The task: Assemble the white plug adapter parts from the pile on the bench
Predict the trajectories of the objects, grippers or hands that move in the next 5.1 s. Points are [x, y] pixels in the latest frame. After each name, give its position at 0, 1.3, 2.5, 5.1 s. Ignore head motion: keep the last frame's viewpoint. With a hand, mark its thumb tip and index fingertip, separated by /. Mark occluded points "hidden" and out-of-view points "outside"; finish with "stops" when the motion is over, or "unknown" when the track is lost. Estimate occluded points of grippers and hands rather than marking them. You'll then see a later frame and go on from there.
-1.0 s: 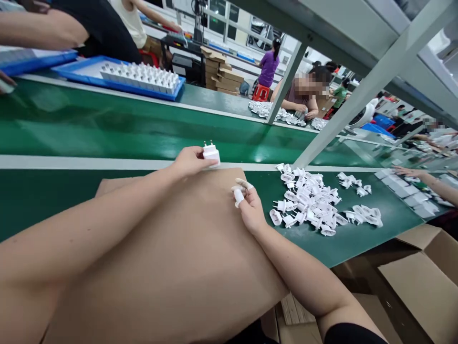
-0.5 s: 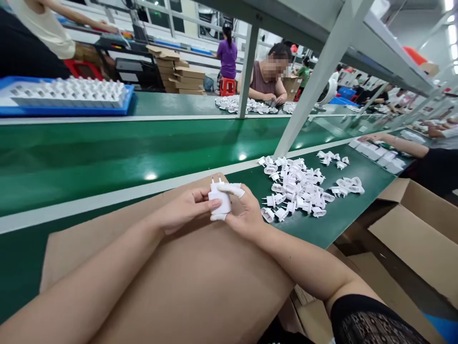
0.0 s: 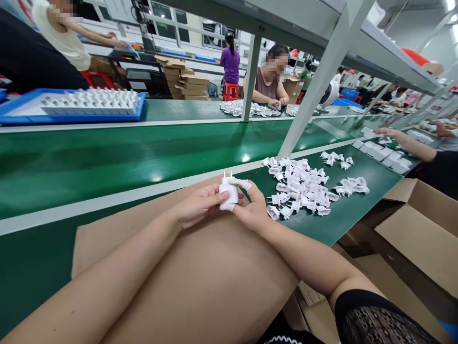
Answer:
white two-pin charger: [228, 195] [147, 166] [147, 166] hidden
white two-pin plug cap: hidden [261, 185] [231, 200] hidden
bunch of white plug caps: [353, 186] [353, 186] [353, 186] [332, 191]
left hand: [233, 191]/[241, 192] [203, 185]/[191, 167] [226, 204]/[221, 193] unknown
right hand: [223, 203]/[229, 181] [265, 188]/[257, 181] [225, 206]/[227, 194] [337, 180]/[334, 174]

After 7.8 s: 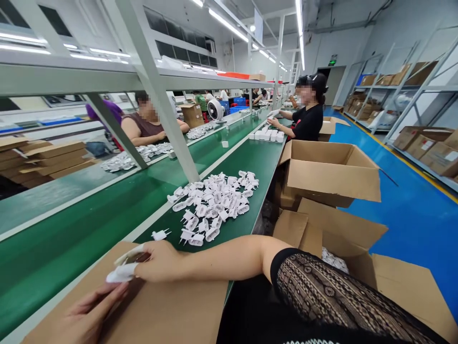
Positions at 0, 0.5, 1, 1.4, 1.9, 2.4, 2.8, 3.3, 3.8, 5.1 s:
left hand: [130, 288]/[122, 282] [122, 281]/[127, 279] [125, 279]/[130, 280] [127, 277]/[132, 284] [127, 278]/[132, 286] [127, 278]/[131, 287] [128, 278]/[133, 286] [129, 279]/[132, 288] [126, 288]/[125, 293] [128, 283]/[132, 288]
right hand: [114, 283]/[111, 268] [107, 284]/[115, 264] [111, 281]/[117, 263] [116, 279]/[120, 266] [114, 282]/[117, 270] [117, 282]/[120, 270] [119, 281]/[121, 269] [116, 283]/[119, 271] [117, 284]/[116, 275] [113, 286]/[114, 278]

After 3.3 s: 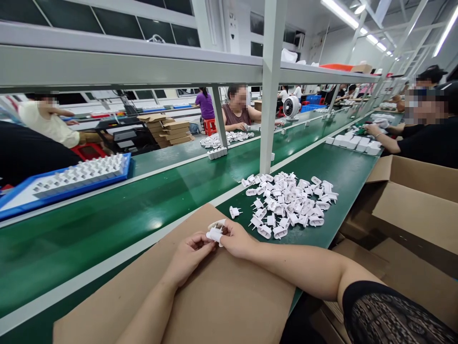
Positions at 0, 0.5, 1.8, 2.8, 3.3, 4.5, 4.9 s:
white two-pin plug cap: [214, 235] [214, 237] [217, 236] [206, 263] [206, 270] [203, 237] [179, 262]
white charger housing: [273, 157] [273, 157] [273, 157] [273, 157] [273, 157] [196, 255] [186, 260]
left hand: [217, 240]/[215, 247] [213, 246]/[212, 249] [216, 243]/[214, 247] [204, 226]/[200, 224] [230, 182]/[220, 178] [214, 251]/[204, 230] [211, 249]/[207, 245]
right hand: [207, 238]/[208, 228] [208, 238]/[206, 230] [207, 239]/[206, 232] [202, 269]/[200, 261] [203, 282]/[196, 270] [205, 231]/[204, 222] [206, 241]/[197, 238]

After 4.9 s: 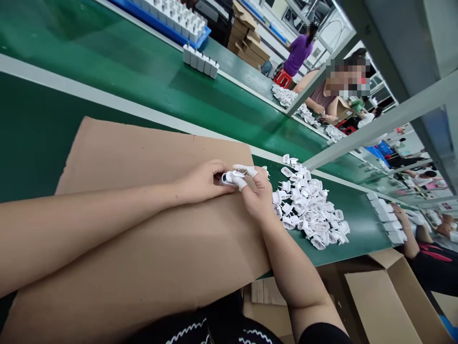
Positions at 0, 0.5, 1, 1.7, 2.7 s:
white two-pin plug cap: [233, 177] [227, 176] [220, 177] [224, 179] [215, 104]
white charger housing: [228, 179] [224, 180] [219, 180] [221, 181] [214, 112]
right hand: [238, 177]/[232, 167] [237, 176]/[233, 167] [235, 178]/[229, 170] [234, 181]/[229, 172] [258, 183]/[252, 170]

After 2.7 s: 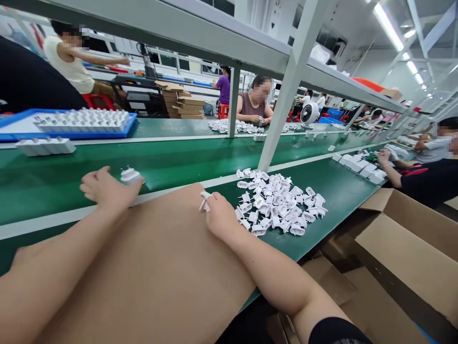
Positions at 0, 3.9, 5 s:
white two-pin plug cap: [205, 201] [194, 214] [195, 210]
right hand: [212, 209]/[204, 201] [183, 217]/[190, 208] [182, 213]/[193, 201]

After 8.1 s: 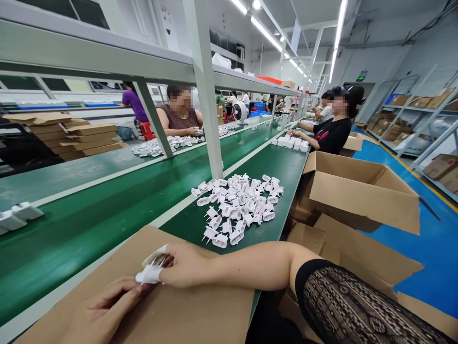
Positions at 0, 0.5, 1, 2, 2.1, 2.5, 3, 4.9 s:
white two-pin plug cap: [149, 274] [151, 274] [152, 271] [153, 270] [152, 271] [152, 273] [152, 272] [148, 259]
white charger housing: [231, 157] [231, 157] [231, 157] [231, 157] [231, 157] [231, 157] [231, 157] [96, 248]
left hand: [146, 284]/[142, 292] [150, 282]/[147, 292] [148, 279]/[148, 290] [146, 280]/[151, 275] [145, 279]/[150, 276] [146, 278]/[146, 288] [145, 280]/[146, 289] [111, 254]/[113, 238]
right hand: [143, 287]/[143, 266] [139, 285]/[144, 265] [144, 278]/[144, 262] [139, 283]/[146, 262] [137, 284]/[145, 263] [140, 284]/[146, 264] [138, 286]/[145, 264] [134, 267]/[142, 246]

